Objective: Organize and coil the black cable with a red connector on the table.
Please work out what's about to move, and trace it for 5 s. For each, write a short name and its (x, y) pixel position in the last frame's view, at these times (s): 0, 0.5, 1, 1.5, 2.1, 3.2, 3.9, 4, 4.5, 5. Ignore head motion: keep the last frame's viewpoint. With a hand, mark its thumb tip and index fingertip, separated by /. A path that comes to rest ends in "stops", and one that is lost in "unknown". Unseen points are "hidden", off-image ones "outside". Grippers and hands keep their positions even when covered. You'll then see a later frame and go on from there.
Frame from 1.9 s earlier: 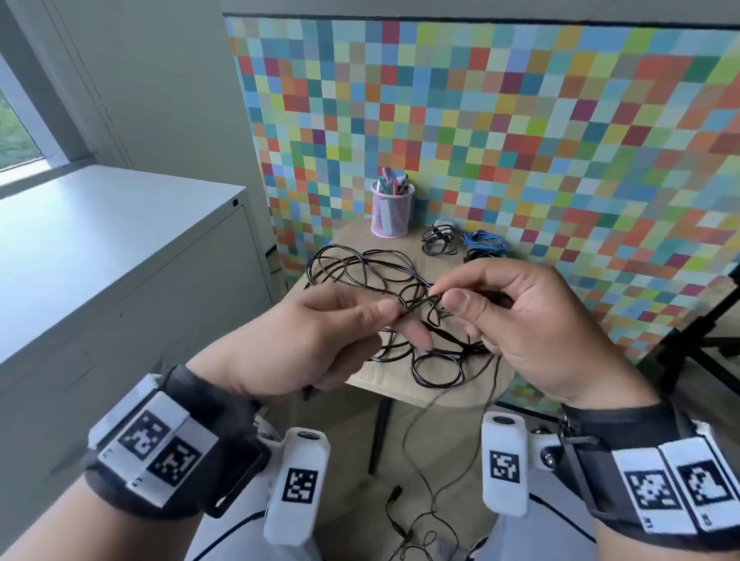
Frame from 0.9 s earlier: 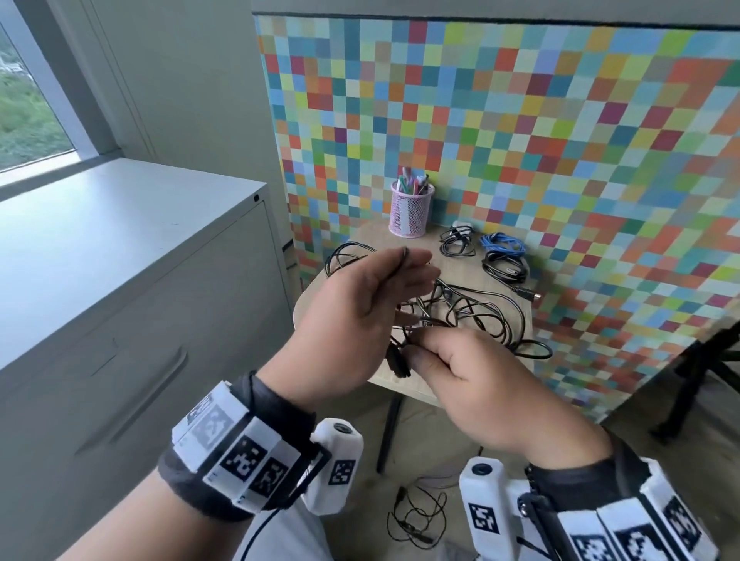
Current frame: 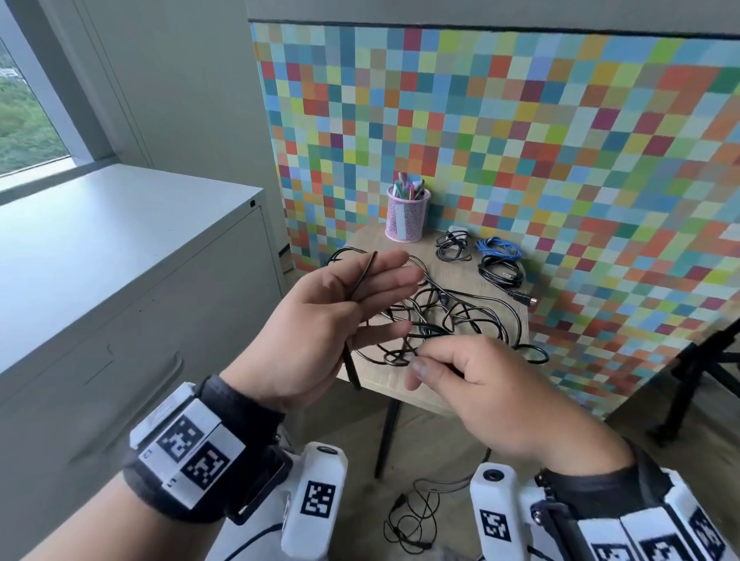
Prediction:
thin black cable with red connector: (358, 330) (413, 354) (419, 339) (387, 348) (374, 338) (368, 337) (423, 366) (425, 349) (383, 336) (410, 381)
left hand: (357, 330)/(404, 266) (377, 359)/(448, 320) (400, 311)/(414, 340) (386, 301)/(428, 295) (366, 285)/(397, 275) (366, 277)/(385, 293) (422, 351)/(410, 398) (412, 340)/(406, 394) (370, 285)/(380, 321) (406, 358)/(395, 388)
right hand: (417, 359)/(417, 390) (417, 358)/(424, 395) (453, 307)/(436, 323) (409, 335)/(404, 361) (399, 358)/(402, 377) (406, 337)/(392, 347) (426, 357)/(428, 369) (443, 331)/(437, 340) (383, 359)/(381, 371) (413, 374)/(407, 377)

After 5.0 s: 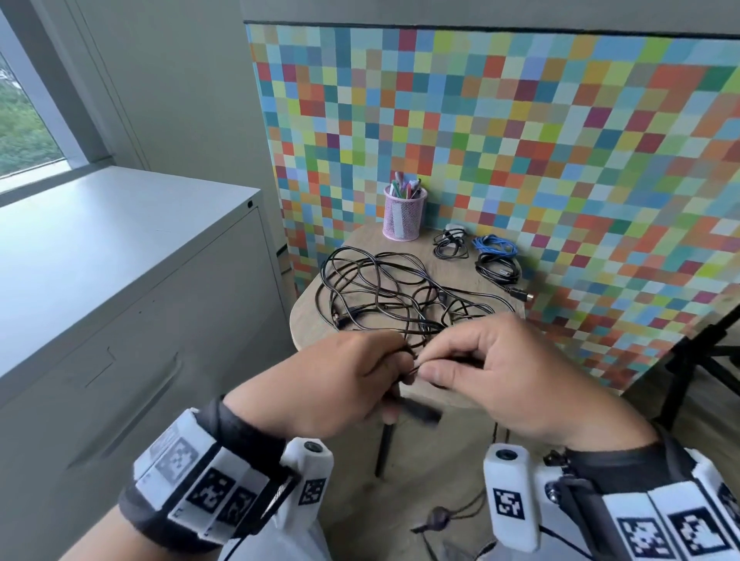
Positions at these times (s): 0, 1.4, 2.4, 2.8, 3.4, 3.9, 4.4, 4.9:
thin black cable with red connector: (412, 376) (414, 365) (412, 346) (418, 362) (409, 328) (409, 320) (416, 309) (413, 309)
left hand: (407, 353)/(396, 383) (420, 332)/(415, 395) (404, 320)/(422, 318) (417, 329)/(412, 358) (397, 293)/(405, 324) (398, 293)/(408, 312) (402, 296)/(415, 314) (396, 284)/(414, 305)
right hand: (415, 368)/(409, 372) (416, 363)/(420, 384) (441, 317)/(446, 348) (456, 320)/(444, 328) (405, 323)/(392, 315) (404, 341)/(394, 316) (399, 320)/(402, 310) (406, 312)/(401, 303)

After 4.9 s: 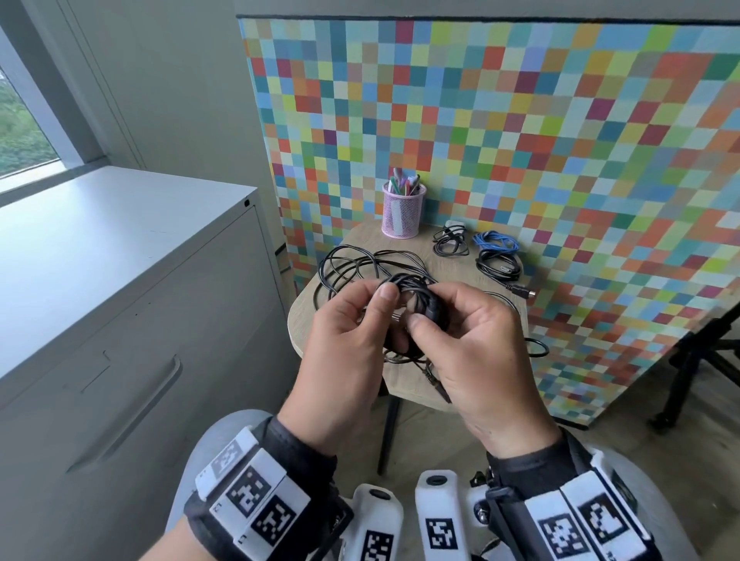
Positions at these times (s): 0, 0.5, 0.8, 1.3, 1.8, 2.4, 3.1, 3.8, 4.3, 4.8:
thin black cable with red connector: (412, 310) (426, 314) (422, 316) (416, 314) (408, 304) (404, 299) (386, 296) (415, 279) (418, 293) (427, 298)
left hand: (394, 285)/(413, 306) (412, 298)/(421, 311) (404, 298)/(414, 327) (397, 286)/(397, 300) (383, 270)/(383, 279) (382, 274)/(388, 281) (354, 267)/(372, 282) (380, 266)/(404, 273) (398, 269)/(415, 293) (404, 289)/(416, 297)
right hand: (404, 313)/(399, 304) (420, 327)/(412, 309) (411, 314)/(451, 315) (433, 305)/(449, 315) (455, 289)/(436, 312) (441, 296)/(429, 298) (437, 308)/(418, 302) (434, 291)/(434, 286) (451, 296)/(422, 287) (418, 320)/(426, 291)

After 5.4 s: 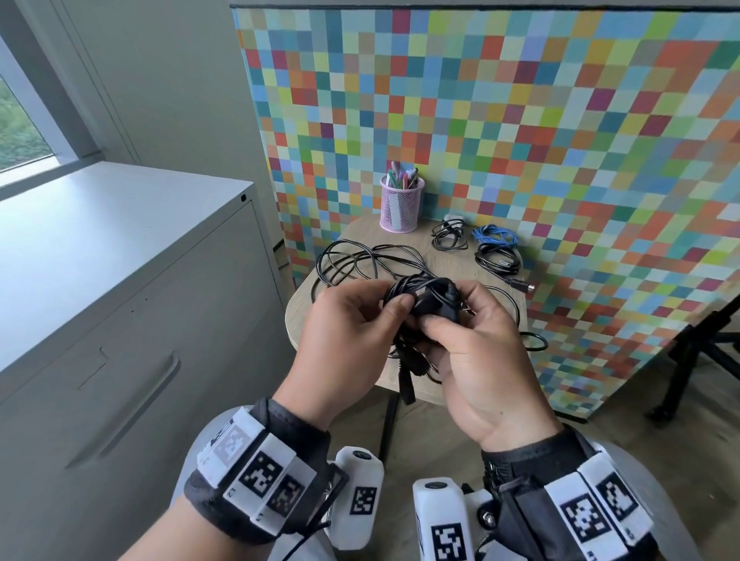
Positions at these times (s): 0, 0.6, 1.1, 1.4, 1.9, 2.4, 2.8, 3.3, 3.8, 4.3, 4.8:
thin black cable with red connector: (424, 303) (428, 310) (424, 295) (413, 284) (405, 273) (395, 285) (389, 279) (394, 269) (405, 289) (386, 299) (405, 219)
left hand: (406, 294)/(414, 308) (412, 306)/(422, 325) (407, 291)/(410, 302) (403, 290)/(406, 301) (395, 286)/(402, 272) (376, 285)/(385, 278) (367, 270)/(375, 273) (375, 268)/(388, 266) (393, 279)/(398, 275) (386, 309)/(385, 275) (399, 217)/(389, 199)
right hand: (413, 320)/(427, 295) (420, 324)/(438, 277) (415, 303)/(443, 270) (417, 300)/(445, 313) (397, 305)/(392, 290) (430, 285)/(431, 312) (451, 274)/(440, 316) (423, 298)/(410, 282) (423, 301)/(422, 288) (405, 312)/(403, 304) (453, 296)/(453, 279)

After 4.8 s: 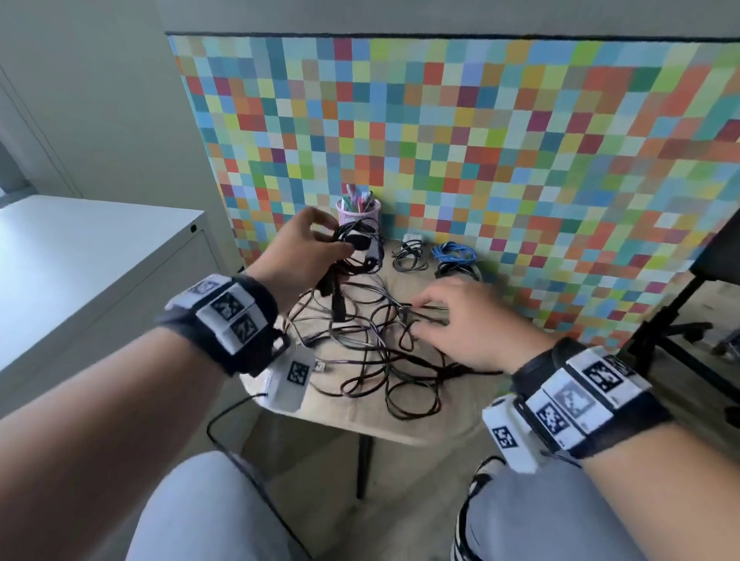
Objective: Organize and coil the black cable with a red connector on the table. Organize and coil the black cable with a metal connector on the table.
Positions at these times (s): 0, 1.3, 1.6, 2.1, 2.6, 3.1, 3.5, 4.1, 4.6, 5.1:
thin black cable with red connector: (356, 250) (396, 248) (395, 246) (389, 244) stops
long black cable with metal connector: (382, 341) (382, 341) (382, 341) (397, 327) (381, 323) (388, 322) (391, 339) (385, 335) (401, 332) (409, 320)
left hand: (349, 248)/(338, 230) (393, 253)/(386, 254) (400, 239)/(400, 233) (402, 343)/(404, 292) (353, 325)/(352, 323) (366, 318)/(340, 306) (361, 327)/(353, 332) (404, 407)/(374, 408) (406, 396)/(379, 388) (401, 350)/(389, 338)
right hand: (410, 326)/(410, 308) (419, 351)/(413, 326) (420, 351)/(413, 328) (421, 300)/(423, 300) (459, 275)/(455, 283) (457, 303)/(449, 281) (464, 314)/(457, 316) (475, 267)/(463, 272) (544, 233)/(519, 228) (570, 214)/(575, 159)

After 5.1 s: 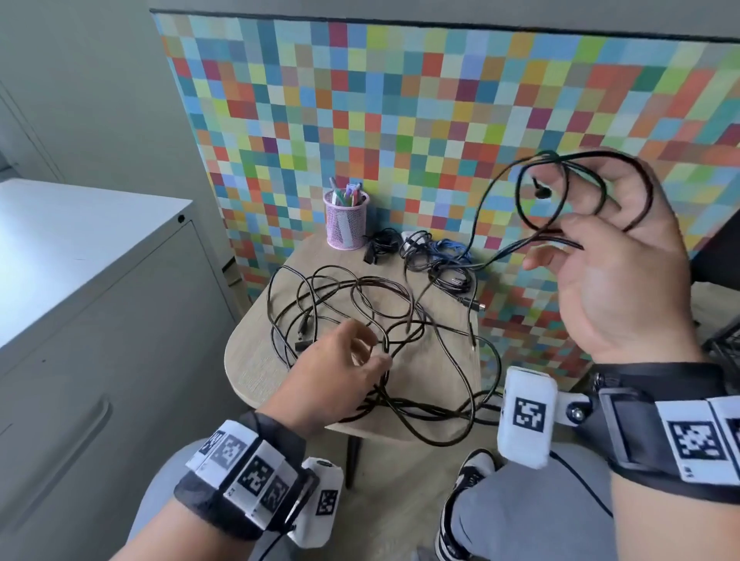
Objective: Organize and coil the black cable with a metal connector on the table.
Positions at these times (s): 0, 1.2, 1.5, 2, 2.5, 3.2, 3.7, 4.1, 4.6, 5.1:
long black cable with metal connector: (399, 324) (374, 355) (378, 344) (375, 343) (381, 343) (376, 343) (371, 331) (369, 340) (372, 336) (366, 330)
left hand: (390, 352)/(379, 340) (352, 257)/(372, 242) (345, 291)/(316, 309) (330, 256)/(331, 269) (350, 288)/(318, 313) (334, 276)/(336, 280) (337, 230)/(341, 240) (363, 255)/(338, 257) (359, 265)/(358, 284) (269, 251)/(251, 268)
right hand: (566, 222)/(574, 167) (368, 297)/(373, 311) (427, 285)/(438, 289) (423, 304)/(425, 247) (454, 240)/(448, 244) (479, 282)/(479, 274) (407, 267)/(407, 267) (359, 298)/(368, 304) (383, 281)/(373, 302) (456, 300)/(472, 278)

